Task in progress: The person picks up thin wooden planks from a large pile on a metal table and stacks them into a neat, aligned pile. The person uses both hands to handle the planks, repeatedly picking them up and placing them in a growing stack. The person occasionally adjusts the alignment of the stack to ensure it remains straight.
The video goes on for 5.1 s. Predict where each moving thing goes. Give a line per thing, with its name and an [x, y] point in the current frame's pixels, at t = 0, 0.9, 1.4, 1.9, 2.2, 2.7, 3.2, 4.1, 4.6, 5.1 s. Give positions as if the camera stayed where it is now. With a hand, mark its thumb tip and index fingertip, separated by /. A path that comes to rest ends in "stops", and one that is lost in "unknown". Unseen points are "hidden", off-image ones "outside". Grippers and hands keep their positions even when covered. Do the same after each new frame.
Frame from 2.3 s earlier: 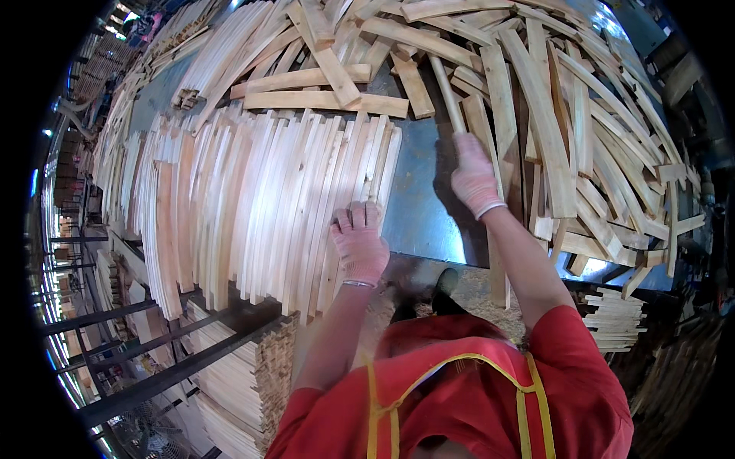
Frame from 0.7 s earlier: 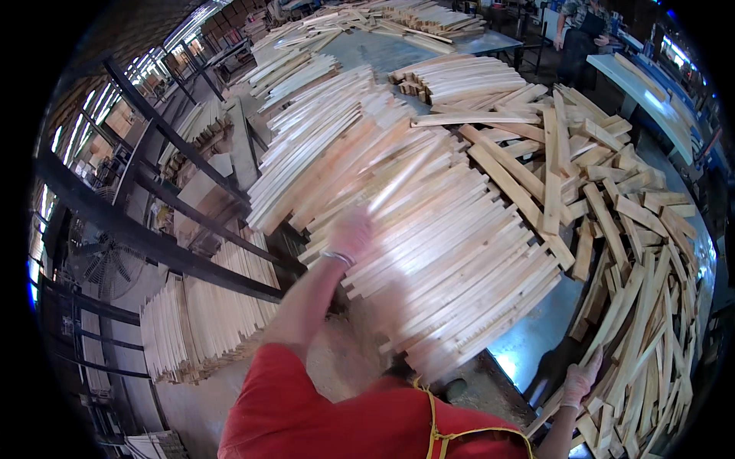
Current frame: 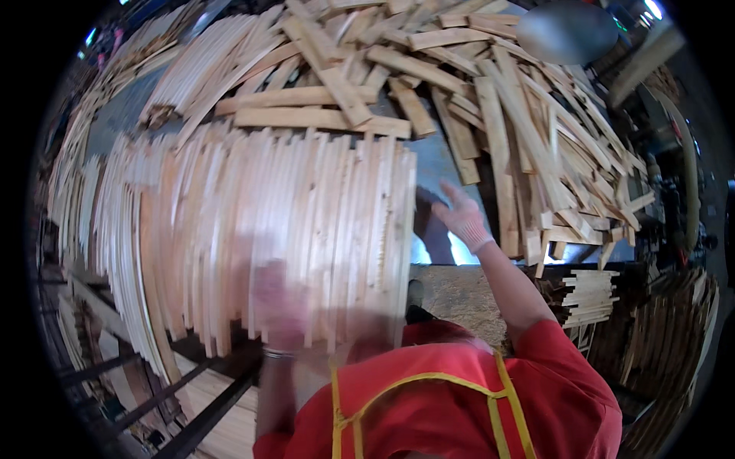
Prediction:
thin wooden plank: hidden hidden [489, 177] [411, 205] hidden hidden hidden hidden hidden hidden
thin wooden plank: hidden [571, 150] [571, 150] [571, 150] [544, 111] [445, 227] [424, 223] hidden hidden hidden
curved wooden plank: hidden hidden hidden hidden [517, 171] [517, 171] [517, 173] [429, 215] hidden hidden
curved wooden plank: hidden hidden hidden hidden [541, 154] [541, 154] [541, 154] [531, 190] [453, 254] [439, 235]
left hand: [301, 289]/[275, 263] [422, 289]/[403, 250] [417, 277]/[415, 247] [414, 271]/[402, 243] [422, 266]/[411, 238] [428, 261]/[413, 231] [423, 262]/[417, 233] [436, 254]/[433, 219] [357, 246]/[333, 226] [253, 259]/[233, 247]
right hand: [436, 207]/[444, 181] [432, 244]/[424, 225] [492, 260]/[500, 232] [502, 151]/[509, 147] [550, 141]/[551, 130] [436, 304]/[439, 281] [513, 188]/[520, 163] [539, 194]/[545, 167] [441, 226]/[457, 202] [420, 226]/[445, 197]

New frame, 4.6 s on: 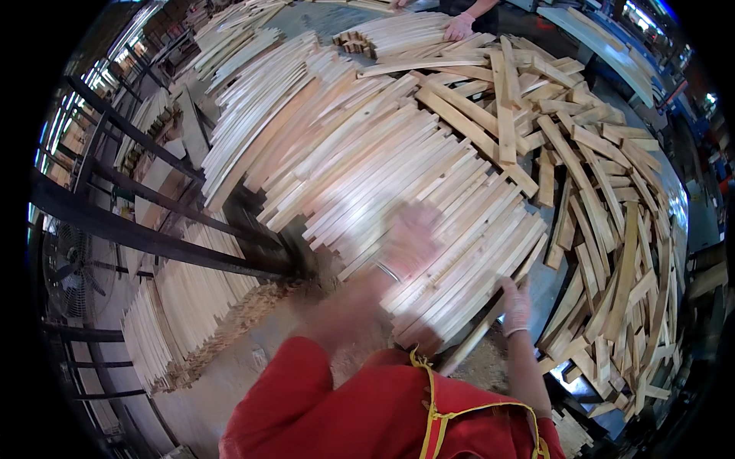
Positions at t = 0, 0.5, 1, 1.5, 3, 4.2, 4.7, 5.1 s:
curved wooden plank: [496, 310] [499, 284] hidden hidden hidden hidden hidden hidden
knotted wooden plank: hidden [390, 141] [576, 350] outside hidden hidden hidden hidden
left hand: [439, 240]/[433, 213] [359, 185]/[350, 168] [512, 326]/[534, 307] [599, 340]/[618, 316] [455, 369]/[456, 339] [374, 303]/[380, 312] [423, 354]/[412, 349] [480, 261]/[454, 243]
right hand: [505, 279]/[527, 273] [492, 264]/[523, 260] [554, 404]/[574, 384] [541, 455]/[549, 453] [499, 322]/[521, 302] [507, 321]/[529, 305] [523, 286]/[533, 281] [518, 279]/[526, 275]

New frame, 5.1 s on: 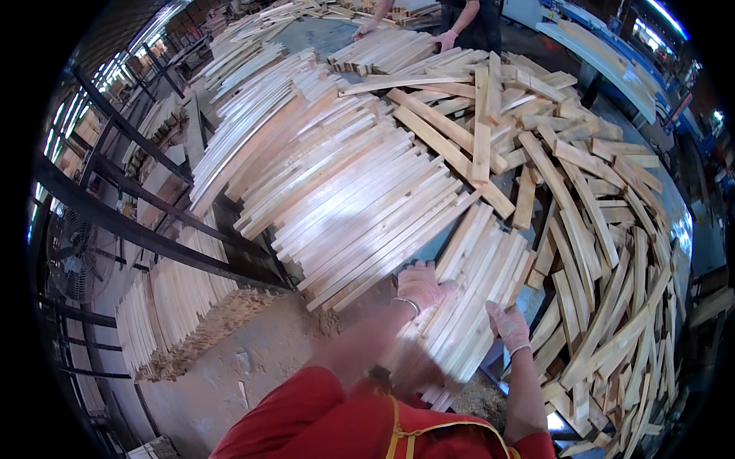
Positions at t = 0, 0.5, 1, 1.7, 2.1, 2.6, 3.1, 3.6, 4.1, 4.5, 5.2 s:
bundle of wooden planks: [471, 301] [571, 205] [447, 300] [445, 294] hidden hidden hidden hidden hidden hidden hidden
thin wooden plank: hidden hidden hidden hidden [404, 270] [332, 195] hidden hidden hidden hidden hidden
long curved wooden plank: hidden hidden hidden hidden hidden hidden [532, 254] [532, 254] [532, 254] [522, 235] [525, 191]
thin wooden plank: hidden hidden hidden hidden hidden hidden hidden hidden [361, 267] [318, 186] hidden
left hand: [448, 284]/[424, 264] [497, 253]/[469, 183] [400, 267]/[418, 251] [351, 323]/[367, 331] [338, 290]/[360, 300] [314, 236]/[322, 217] [350, 341]/[351, 345] [336, 318]/[356, 327] [335, 289]/[352, 256] [287, 233]/[286, 206] [371, 352]/[381, 358]
right hand: [490, 305]/[502, 302] [585, 291]/[602, 270] [473, 338]/[493, 317] [477, 318]/[487, 296] [475, 321]/[480, 300] [464, 313]/[480, 304] [497, 275]/[514, 272] [493, 289]/[509, 281] [495, 295]/[509, 288] [539, 240]/[533, 239] [497, 314]/[505, 307]

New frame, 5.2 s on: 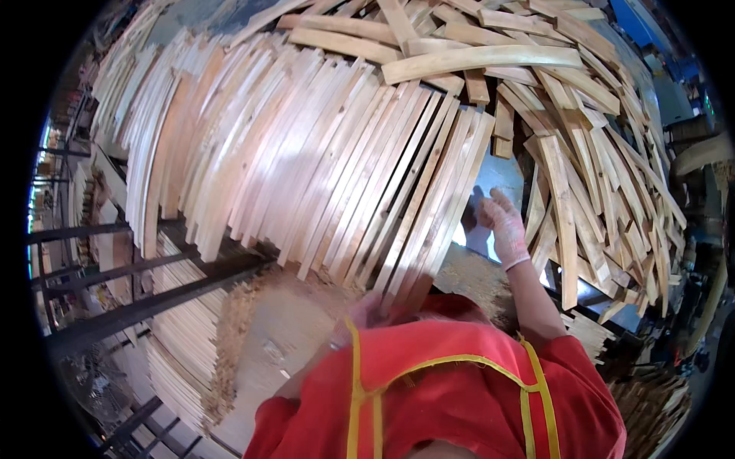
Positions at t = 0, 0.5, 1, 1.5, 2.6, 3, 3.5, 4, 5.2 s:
curved wooden plank: hidden [417, 184] [396, 186] [404, 178] [290, 146] [235, 190] hidden hidden hidden
left hand: [376, 291]/[388, 291] [392, 296]/[377, 245] [252, 203]/[244, 184] [239, 239]/[212, 229] [229, 258]/[208, 245] [218, 205]/[220, 197] [160, 193]/[146, 177] [345, 282]/[348, 283] [323, 279]/[331, 272]
right hand: [486, 200]/[490, 190] [404, 217]/[435, 189] [384, 203]/[395, 181] [390, 196]/[407, 173] [281, 152]/[286, 142] [274, 201]/[243, 161] [469, 217]/[494, 204] [431, 208]/[449, 189] [379, 181]/[385, 176]

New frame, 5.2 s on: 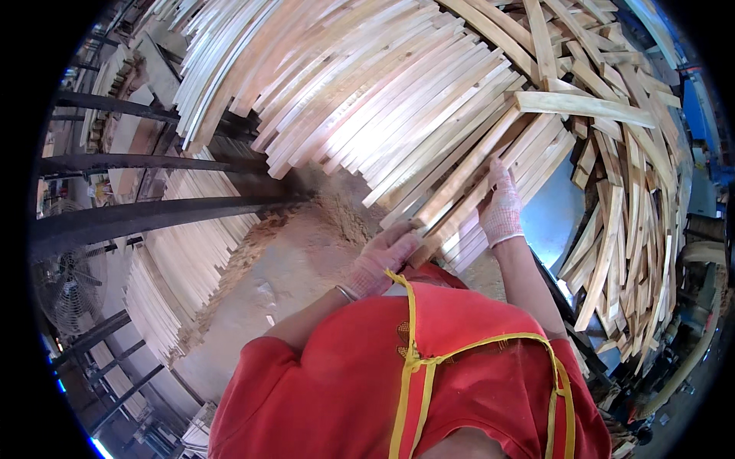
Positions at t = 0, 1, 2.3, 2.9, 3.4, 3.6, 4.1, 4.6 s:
thin wooden plank: [465, 170] [432, 109] hidden hidden hidden hidden hidden hidden
brownish wooden plank: [477, 197] [459, 158] hidden hidden hidden hidden hidden hidden
thin wooden plank: hidden hidden hidden hidden hidden hidden [416, 98] [279, 21]
curved wooden plank: hidden hidden hidden hidden hidden hidden [509, 180] [501, 111]
left hand: [414, 237]/[416, 231] [388, 162]/[379, 142] [428, 151]/[427, 134] [356, 166]/[359, 136] [403, 226]/[413, 223] [469, 195]/[458, 169] [356, 184]/[358, 153] [254, 86]/[245, 56]
right hand: [493, 163]/[493, 161] [486, 170]/[497, 156] [498, 189]/[506, 182] [493, 191]/[511, 178] [489, 194]/[504, 173] [491, 192]/[503, 171] [475, 210]/[490, 197] [450, 193]/[463, 168]

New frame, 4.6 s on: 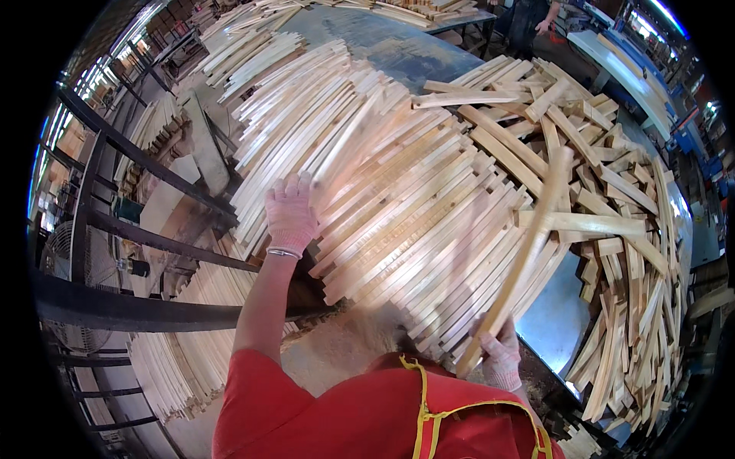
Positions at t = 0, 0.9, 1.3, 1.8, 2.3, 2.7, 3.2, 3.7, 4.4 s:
curved wooden plank: [526, 262] [335, 176] [329, 155] hidden hidden hidden hidden hidden hidden
bundle of wooden planks: hidden hidden hidden hidden [477, 286] [511, 294] [506, 291] [529, 284] [604, 253]
left hand: [312, 211]/[305, 178] [253, 182]/[243, 188] [256, 164]/[247, 172] [360, 310]/[360, 293] [398, 316]/[406, 319] [475, 293]/[452, 279] [490, 283]/[461, 258] [520, 285]/[495, 255] [558, 297]/[537, 245]
right hand: [484, 334]/[492, 308] [306, 198]/[324, 205] [305, 175]/[315, 180] [524, 289]/[541, 281] [515, 293]/[527, 287] [546, 276]/[556, 268] [578, 210]/[575, 209] [552, 292]/[555, 279] [583, 298]/[584, 293]

